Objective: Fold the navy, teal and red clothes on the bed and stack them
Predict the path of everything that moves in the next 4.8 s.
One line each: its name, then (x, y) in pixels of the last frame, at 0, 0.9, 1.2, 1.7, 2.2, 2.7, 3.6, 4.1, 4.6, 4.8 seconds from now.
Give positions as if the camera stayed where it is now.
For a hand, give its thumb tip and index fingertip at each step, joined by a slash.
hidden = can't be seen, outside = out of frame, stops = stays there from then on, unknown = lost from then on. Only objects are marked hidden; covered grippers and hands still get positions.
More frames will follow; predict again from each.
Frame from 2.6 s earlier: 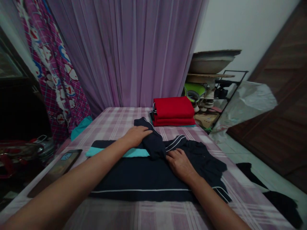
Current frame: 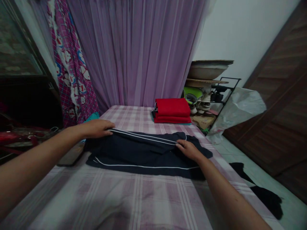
left hand: (111, 133)/(111, 133) (149, 153)/(151, 153) (153, 158)/(153, 156) (125, 144)/(124, 136) (126, 145)/(125, 137) (127, 144)/(124, 138) (114, 132)/(110, 133) (115, 129)/(114, 127) (152, 156)/(156, 148) (151, 157)/(156, 149)
right hand: (175, 144)/(174, 147) (172, 133)/(172, 134) (173, 139)/(172, 139) (149, 143)/(149, 137) (162, 140)/(163, 135) (168, 139)/(170, 134) (178, 128)/(182, 130) (173, 126)/(176, 122) (156, 138)/(154, 133) (169, 136)/(169, 131)

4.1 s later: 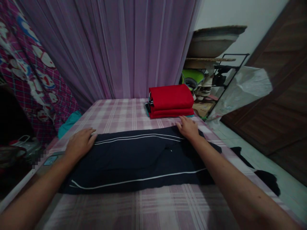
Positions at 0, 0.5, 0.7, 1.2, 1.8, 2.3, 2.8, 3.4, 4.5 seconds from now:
navy jacket with white piping: (141, 158) (145, 158) (144, 158) (146, 158) (144, 158) (146, 160) (141, 158) (145, 157) (150, 160)
left hand: (98, 137)/(98, 133) (151, 168)/(155, 155) (150, 170)/(156, 157) (151, 169)/(155, 157) (129, 141)/(129, 135) (113, 142)/(109, 134) (113, 141)/(109, 134) (109, 168)/(109, 156) (84, 172)/(88, 163)
right hand: (174, 122)/(176, 117) (154, 141)/(151, 134) (169, 135)/(168, 129) (154, 138)/(152, 132) (147, 141)/(145, 136) (172, 133)/(172, 128) (152, 144)/(153, 135) (185, 151)/(183, 145) (183, 161)/(178, 156)

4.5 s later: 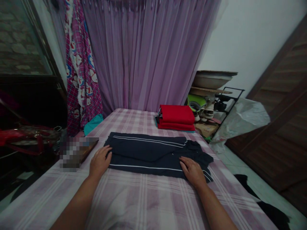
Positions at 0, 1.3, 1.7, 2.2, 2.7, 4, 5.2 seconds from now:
navy jacket with white piping: (156, 155) (157, 156) (157, 155) (155, 155) (157, 154) (148, 158) (166, 154)
left hand: (110, 152)/(112, 149) (103, 155)/(98, 153) (102, 155)/(101, 153) (98, 154)/(99, 152) (112, 153)/(110, 145) (103, 161)/(99, 163) (167, 161)/(163, 155)
right hand: (181, 162)/(178, 159) (181, 163)/(178, 160) (181, 163)/(179, 160) (182, 163)/(179, 160) (173, 154)/(171, 148) (114, 135)/(114, 134) (163, 132)/(160, 132)

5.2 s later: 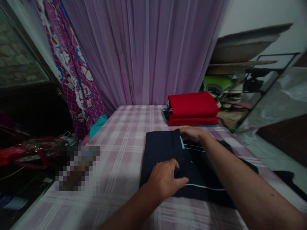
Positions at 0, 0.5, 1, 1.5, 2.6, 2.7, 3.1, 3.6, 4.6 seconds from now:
navy jacket with white piping: (182, 165) (186, 166) (190, 168) (189, 165) (195, 167) (196, 165) (190, 164) (186, 177) (184, 174)
left hand: (186, 179)/(178, 168) (168, 151)/(164, 139) (163, 147)/(161, 141) (151, 152)/(146, 149) (197, 136)/(198, 127) (190, 137)/(190, 130) (173, 141)/(167, 141) (165, 155)/(159, 155) (160, 161)/(153, 148)
right hand: (176, 134)/(171, 133) (173, 140)/(170, 137) (171, 149)/(169, 142) (160, 177)/(159, 155) (208, 170)/(216, 153) unknown

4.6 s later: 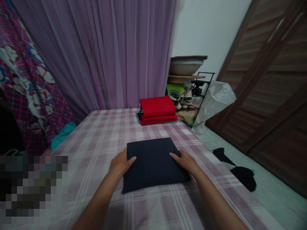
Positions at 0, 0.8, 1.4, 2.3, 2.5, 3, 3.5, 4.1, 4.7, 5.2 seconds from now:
navy jacket with white piping: (153, 163) (164, 130) (165, 133) stops
left hand: (133, 157)/(127, 147) (146, 132)/(140, 125) (120, 152)/(120, 147) (121, 153)/(125, 151) (122, 158)/(127, 156) (100, 170)/(101, 164) (98, 171)/(99, 165) (98, 172)/(100, 165) (93, 181)/(97, 171) (87, 177)/(93, 166)
right hand: (170, 153)/(175, 154) (178, 124)/(182, 120) (153, 128)/(153, 124) (150, 154)/(147, 156) (153, 154)/(150, 155) (157, 158)/(154, 158) (161, 155)/(158, 156) (159, 158)/(156, 158) (159, 159)/(156, 159) (158, 155)/(157, 156)

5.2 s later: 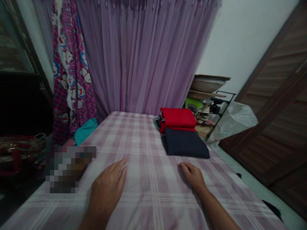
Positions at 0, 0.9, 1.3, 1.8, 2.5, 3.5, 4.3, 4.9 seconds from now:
navy jacket with white piping: (186, 142) (184, 141) (174, 162) (178, 181) (163, 185) (138, 102) (135, 116) (135, 116)
folded red garment: (178, 118) (178, 118) (178, 118) (178, 118) (178, 118) (178, 118) (180, 118) (170, 146)
left hand: (125, 169)/(126, 160) (130, 172)/(130, 166) (128, 156)/(127, 154) (123, 153)/(122, 150) (117, 151)/(118, 150) (98, 150)/(100, 151) (103, 151)/(103, 151) (105, 151)/(104, 150)
right hand: (182, 164)/(178, 165) (186, 150)/(180, 143) (175, 145)/(175, 139) (176, 148)/(172, 154) (164, 140)/(165, 140) (139, 62)/(138, 63) (151, 119)/(153, 117) (158, 125)/(159, 128)

